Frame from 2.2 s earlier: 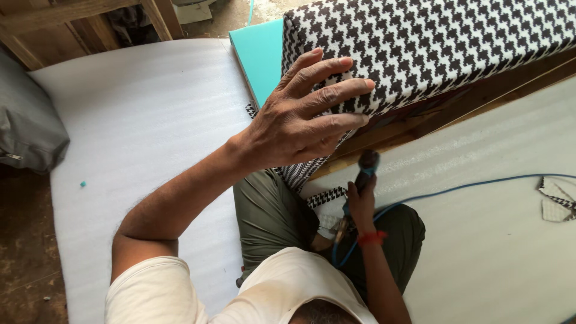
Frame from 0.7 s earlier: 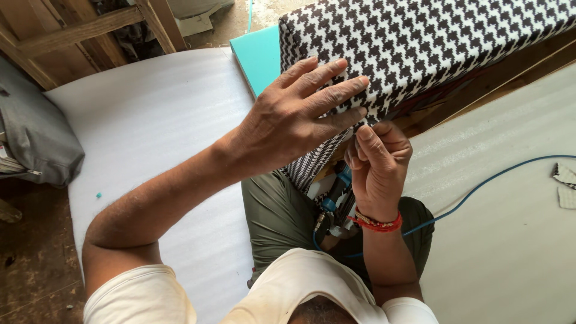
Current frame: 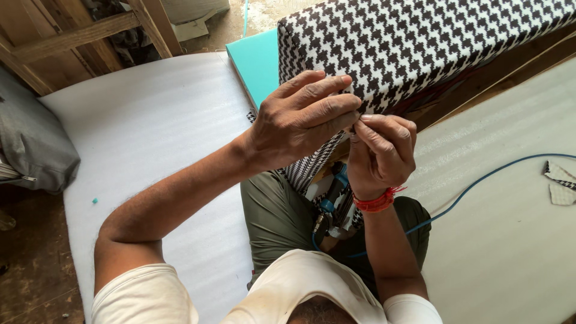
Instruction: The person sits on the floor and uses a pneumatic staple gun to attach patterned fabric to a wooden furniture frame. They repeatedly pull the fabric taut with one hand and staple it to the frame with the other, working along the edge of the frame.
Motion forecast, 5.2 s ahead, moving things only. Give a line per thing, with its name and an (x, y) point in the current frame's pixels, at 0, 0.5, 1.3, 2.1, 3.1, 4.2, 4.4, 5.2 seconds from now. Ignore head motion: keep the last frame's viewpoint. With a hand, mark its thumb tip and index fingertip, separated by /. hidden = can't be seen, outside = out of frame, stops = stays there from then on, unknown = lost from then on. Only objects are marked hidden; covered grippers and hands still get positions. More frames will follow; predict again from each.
blue pneumatic staple gun: (336, 191) (336, 191) (336, 191) (342, 191) (392, 192) (377, 198) (420, 210) (355, 188)
black-and-white houndstooth fabric: (394, 52) (395, 53) (394, 44) (391, 43) (395, 44) (398, 48) (401, 43) (420, 37)
left hand: (352, 119)/(359, 114) (360, 120)/(362, 113) (363, 132)/(373, 87) (355, 125)/(348, 66) (350, 121)/(351, 66) (340, 127)/(345, 67) (345, 124)/(356, 74) (340, 118)/(363, 102)
right hand: (349, 121)/(357, 121) (353, 117)/(357, 117) (352, 133)/(350, 132) (346, 199)/(354, 197) (363, 212)/(375, 198) (347, 204)/(349, 195) (375, 213)/(381, 208) (368, 163)/(364, 165)

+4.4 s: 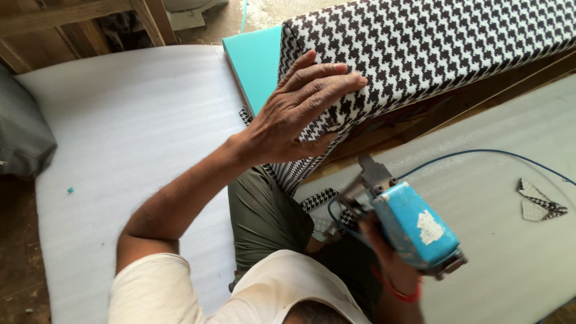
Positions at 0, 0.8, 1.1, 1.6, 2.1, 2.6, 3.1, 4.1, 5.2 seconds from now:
blue pneumatic staple gun: (405, 221) (355, 189) stops
black-and-white houndstooth fabric: (400, 56) (420, 52) (416, 56) (420, 52) (416, 52) (408, 52) (404, 48) (413, 49) (414, 52)
left hand: (340, 131)/(355, 82) (336, 125)/(360, 111) (342, 126)/(359, 116) (344, 126)/(361, 116) (343, 127)/(362, 115) (345, 131)/(357, 109) (351, 122)/(342, 77) (363, 113)/(343, 79) (399, 24)/outside
right hand: (361, 221)/(367, 215) (357, 170)/(354, 172) (406, 120)/(398, 113) (408, 116)/(404, 123) (409, 119)/(401, 124) (393, 118)/(387, 121) (388, 113)/(387, 118) (378, 113)/(376, 126) (371, 125)/(373, 132)

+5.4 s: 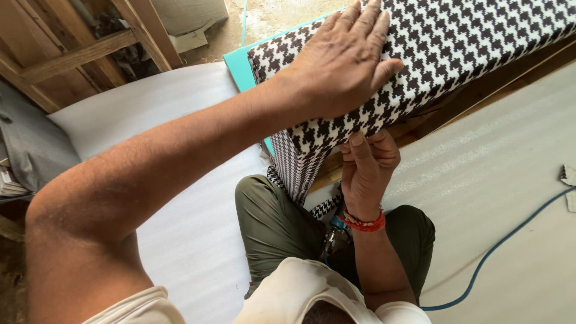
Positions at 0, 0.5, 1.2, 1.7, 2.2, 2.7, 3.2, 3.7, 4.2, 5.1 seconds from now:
black-and-white houndstooth fabric: (392, 59) (388, 59) (387, 55) (383, 60) (393, 58) (382, 62) (385, 59) (380, 58) (371, 60) (382, 56)
left hand: (395, 60)/(382, 7) (367, 123)/(366, 33) (346, 132)/(364, 115) (333, 117)/(333, 75) (348, 132)/(345, 43) (335, 135)/(341, 39) (345, 159)/(351, 105) (337, 153)/(335, 132) (335, 162)/(320, 143) (335, 154)/(325, 137)
right hand: (359, 137)/(363, 143) (361, 136)/(364, 143) (363, 136)/(362, 142) (364, 137)/(365, 139) (364, 140)/(369, 148) (373, 137)/(372, 138) stops

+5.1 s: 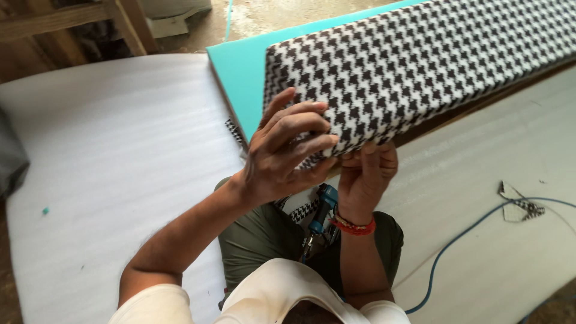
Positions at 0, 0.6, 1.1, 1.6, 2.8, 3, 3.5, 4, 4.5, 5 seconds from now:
black-and-white houndstooth fabric: (392, 70) (401, 73) (402, 70) (405, 71) (396, 75) (397, 71) (395, 67) (409, 67) (415, 63) (413, 63)
left hand: (339, 160)/(334, 143) (361, 143)/(347, 128) (364, 146)/(356, 141) (373, 140)/(355, 135) (367, 112)/(358, 94) (366, 26)/(342, 26) (375, 10)/(350, 20) (410, 70)/(404, 23) (400, 127)/(417, 67) (387, 127)/(415, 68)
right hand: (373, 147)/(371, 146) (364, 148)/(361, 149) (365, 149)/(361, 146) (361, 149)/(358, 150) (362, 146)/(362, 156) (362, 143)/(361, 151) (362, 145)/(361, 150) (353, 148)/(357, 153) (360, 150)/(359, 146) (403, 136)/(392, 140)

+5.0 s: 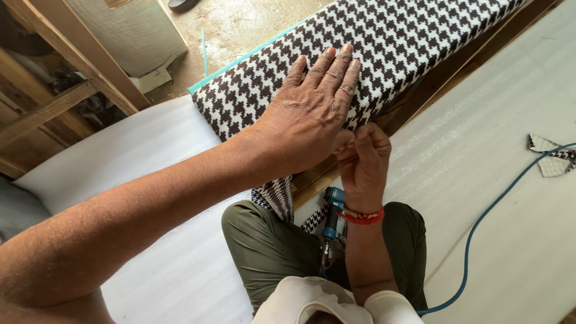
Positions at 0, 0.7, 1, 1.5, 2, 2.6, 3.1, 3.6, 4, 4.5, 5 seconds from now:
black-and-white houndstooth fabric: (351, 59) (348, 64) (349, 63) (356, 64) (353, 68) (345, 70) (345, 69) (347, 69) (347, 71) (349, 67) (352, 64)
left hand: (345, 126)/(353, 62) (346, 104)/(335, 48) (322, 18)/(294, 50) outside/(339, 7) (382, 65)/(380, 19) (366, 48)/(337, 14) (331, 132)/(331, 41) (334, 135)/(329, 43) (332, 128)/(328, 43) (324, 115)/(326, 45) (339, 126)/(327, 41)

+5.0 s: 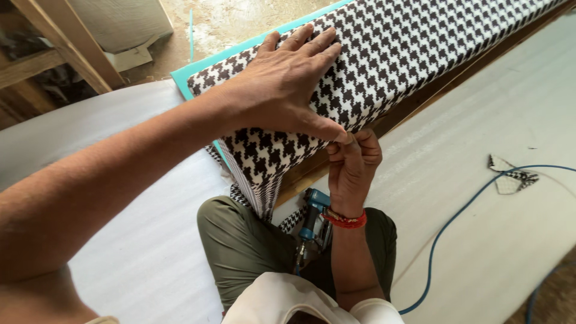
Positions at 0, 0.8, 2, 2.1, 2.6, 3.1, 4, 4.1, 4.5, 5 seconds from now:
blue pneumatic staple gun: (313, 213) (313, 213) (313, 213) (313, 213) (313, 213) (319, 209) (392, 195) (399, 201) (389, 195) (385, 198)
black-and-white houndstooth fabric: (351, 70) (346, 71) (340, 77) (341, 77) (342, 77) (343, 74) (344, 77) stops
left hand: (333, 130)/(329, 43) (369, 16)/outside (337, 127)/(342, 63) (334, 127)/(345, 64) (321, 113)/(347, 66) (320, 110)/(348, 66) (324, 115)/(352, 70) (326, 117)/(352, 69) (326, 118)/(353, 70) (320, 133)/(351, 76)
right hand: (349, 134)/(350, 140) (346, 138)/(348, 143) (343, 137)/(343, 139) (340, 136)/(338, 138) (306, 193)/(310, 182) (298, 215)/(323, 203) (352, 215)/(361, 203) (360, 219)/(366, 205) (342, 202)/(350, 188) (341, 200)/(348, 189)

